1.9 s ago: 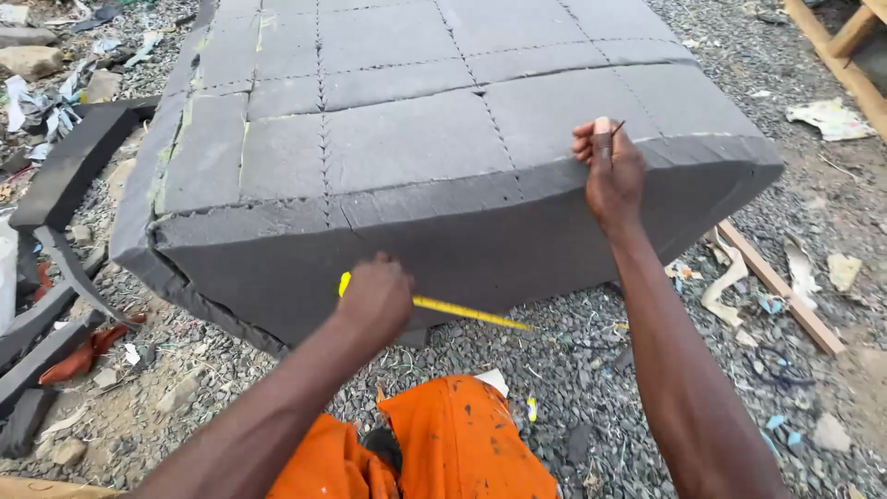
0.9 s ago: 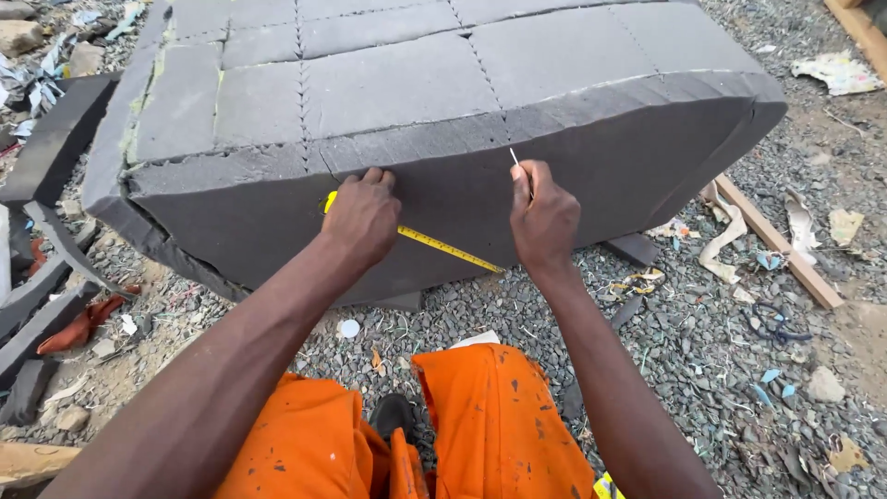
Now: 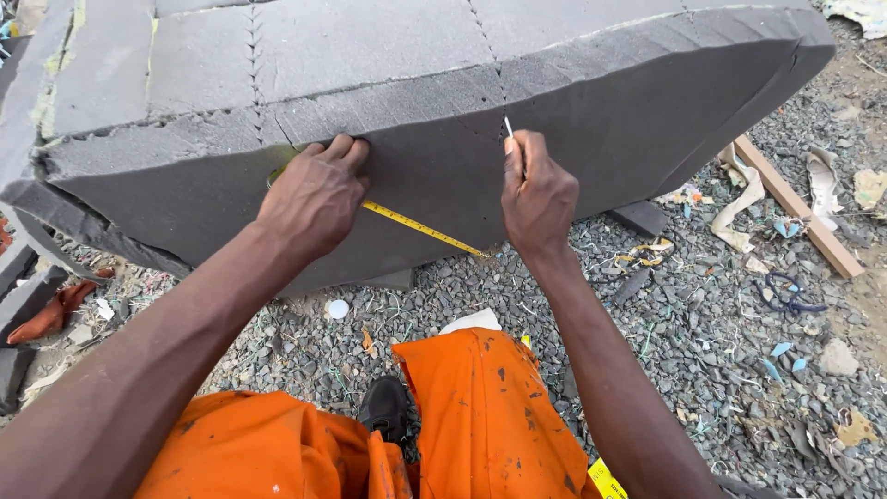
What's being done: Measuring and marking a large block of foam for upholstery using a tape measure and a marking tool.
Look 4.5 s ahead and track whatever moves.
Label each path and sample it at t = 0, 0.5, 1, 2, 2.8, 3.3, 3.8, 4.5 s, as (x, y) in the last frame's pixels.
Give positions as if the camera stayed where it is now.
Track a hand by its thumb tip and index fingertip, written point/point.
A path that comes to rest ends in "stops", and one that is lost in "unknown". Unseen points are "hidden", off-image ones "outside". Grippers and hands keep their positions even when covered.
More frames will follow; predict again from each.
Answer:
small metal marking blade: (509, 129) (506, 147) (507, 166) (504, 203) (494, 223) (491, 264) (492, 269) (504, 91)
left hand: (347, 183)/(346, 190) (352, 188)/(342, 197) (354, 187)/(339, 197) (363, 194)/(350, 188) (363, 194)/(349, 189) (363, 197)/(354, 189) (364, 190)/(356, 195) (352, 188)/(350, 191)
right hand: (514, 144)/(511, 144) (512, 162)/(507, 160) (511, 181)/(508, 181) (507, 217)/(504, 217) (494, 235)/(494, 231) (493, 265)/(492, 268) (496, 253)/(485, 251) (511, 102)/(501, 119)

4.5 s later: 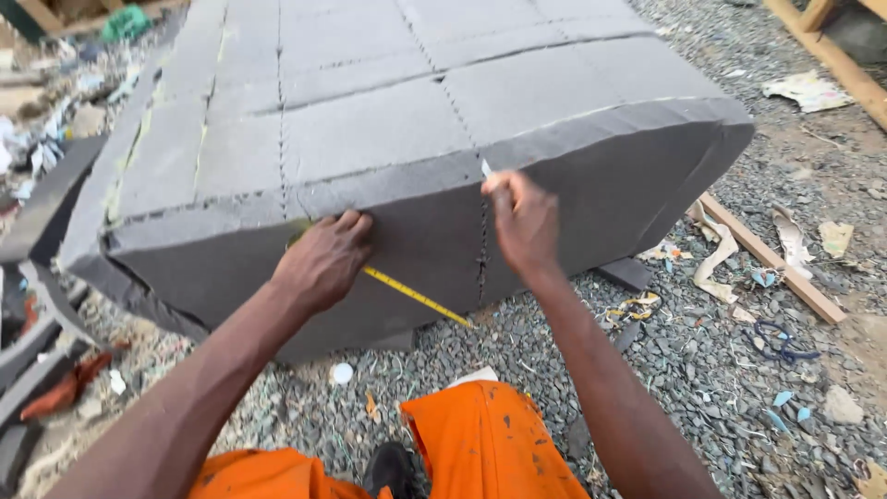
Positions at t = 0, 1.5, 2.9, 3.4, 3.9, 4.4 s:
yellow tape measure: (395, 284) (518, 135) (519, 138) (521, 137) (491, 137) (493, 134)
small metal marking blade: (486, 171) (504, 313) (506, 315) (565, 194) (516, 114) (519, 110)
left hand: (362, 253)/(360, 256) (449, 143)/(452, 150) (449, 143)/(451, 151) (448, 150)/(433, 142) (462, 148)/(438, 143) (442, 142)/(443, 146)
right hand: (493, 178)/(486, 192) (507, 333)/(493, 341) (508, 333)/(494, 349) (566, 212)/(548, 208) (500, 130)/(501, 127) (504, 125)/(505, 123)

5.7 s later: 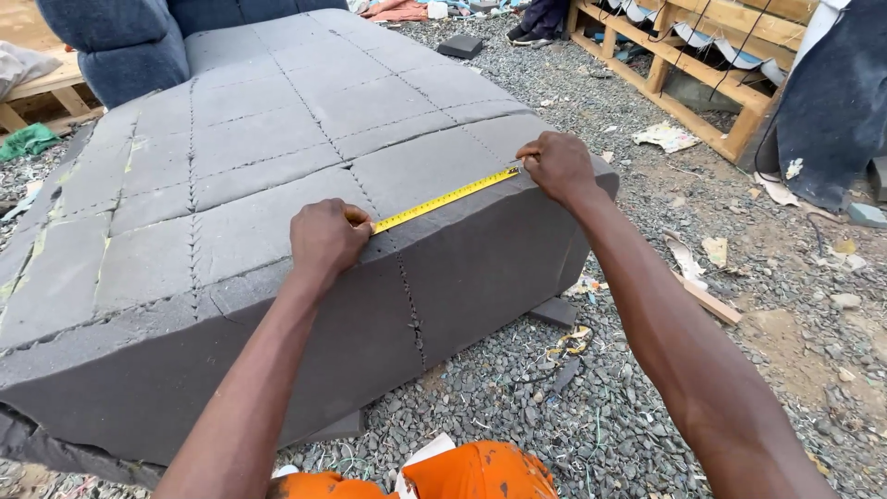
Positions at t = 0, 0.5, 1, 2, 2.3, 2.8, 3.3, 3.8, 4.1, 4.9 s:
yellow tape measure: (430, 205) (417, 184) (413, 169) (404, 175) (419, 186) (429, 203) (434, 202) (452, 277) (452, 265) (458, 263)
small metal marking blade: (517, 159) (541, 182) (486, 132) (527, 174) (494, 239) (410, 406) (422, 405) (457, 415) (467, 417) (524, 300)
left hand: (363, 224)/(367, 226) (357, 219)/(363, 222) (358, 223)/(356, 220) (353, 219)/(350, 215) (361, 219)/(361, 218) (364, 220)/(364, 219) (371, 215)/(372, 215) (384, 303)/(377, 302) (392, 289)/(386, 291) (403, 284)/(397, 290)
right hand: (527, 158)/(518, 155) (543, 184)/(548, 185) (493, 128)/(488, 131) (538, 173)/(537, 174) (556, 275)/(570, 270) (424, 411)/(411, 399) (436, 412)/(425, 394) (475, 425)/(457, 411) (487, 430)/(469, 414) (536, 312)/(529, 301)

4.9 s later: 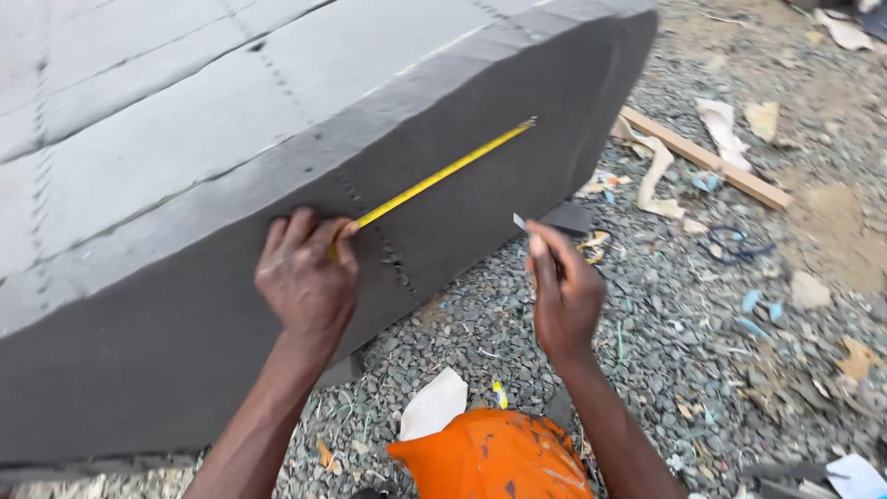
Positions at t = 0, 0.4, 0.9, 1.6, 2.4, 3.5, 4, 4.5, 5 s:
yellow tape measure: (427, 182) (429, 175) (426, 178) (464, 254) (439, 253) (441, 257) (444, 262) (455, 283) (451, 283)
small metal marking blade: (523, 225) (549, 118) (546, 117) (512, 345) (512, 342) (529, 217) (541, 298) (539, 377) (539, 288)
left hand: (352, 221)/(347, 229) (353, 216)/(345, 220) (349, 216)/(342, 224) (383, 275)/(381, 276) (386, 282)/(383, 291) (388, 286)/(384, 292) (391, 296)/(386, 302) (412, 312)/(405, 317) (409, 310)/(403, 315)
right hand: (540, 240)/(530, 224) (558, 128)/(548, 113) (558, 129)/(548, 111) (520, 358)/(519, 338) (521, 353)/(516, 335) (538, 224)/(530, 221) (545, 300)/(537, 295) (543, 381)/(541, 371) (544, 289)/(537, 283)

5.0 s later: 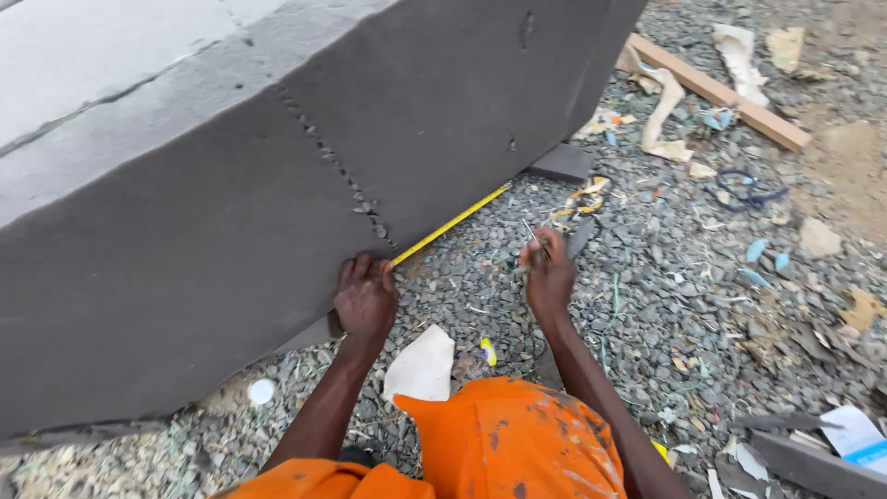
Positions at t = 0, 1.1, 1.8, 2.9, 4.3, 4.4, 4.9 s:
yellow tape measure: (438, 233) (424, 278) (388, 310) (369, 323) (176, 309) (89, 298) (91, 285)
small metal marking blade: (534, 237) outside (530, 97) (512, 174) outside outside outside
left hand: (393, 262)/(386, 268) (372, 323)/(368, 319) (338, 360)/(335, 358) (318, 375)/(314, 375) (34, 421)/(38, 418) outside outside
right hand: (538, 238)/(531, 231) outside (538, 110)/(535, 105) (521, 185)/(520, 177) outside outside outside

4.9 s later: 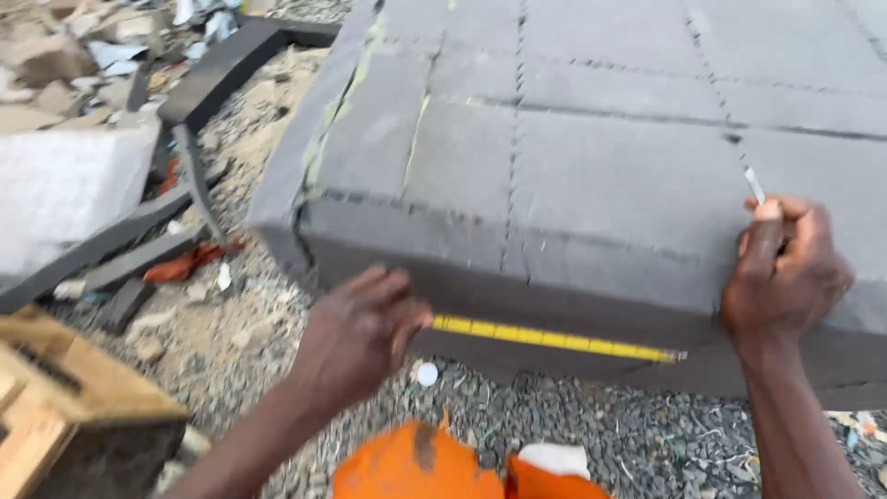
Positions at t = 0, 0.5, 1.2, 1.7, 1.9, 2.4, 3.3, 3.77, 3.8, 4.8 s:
yellow tape measure: (534, 337) (506, 346) (554, 313) (574, 298) (568, 295) (567, 290) (572, 289) (584, 292) (583, 294) (576, 285)
small metal marking blade: (755, 187) (764, 182) outside (419, 429) (419, 429) (411, 442) (476, 396) (486, 331) (485, 331) (490, 323)
left hand: (424, 320)/(430, 317) (408, 324)/(405, 319) (458, 293)/(453, 287) (476, 281)/(470, 272) (472, 280)/(464, 272) (472, 271)/(467, 268) (482, 263)/(476, 267) (492, 269)/(475, 273) (492, 270)/(475, 274) (480, 265)/(466, 269)
right hand: (776, 203)/(757, 204) (786, 199)/(759, 196) outside/(878, 208) (429, 452)/(408, 458) (429, 450)/(409, 456) (424, 462)/(406, 469) (478, 424)/(471, 414) (483, 354)/(484, 350) (482, 354)/(481, 351) (483, 344)/(483, 340)

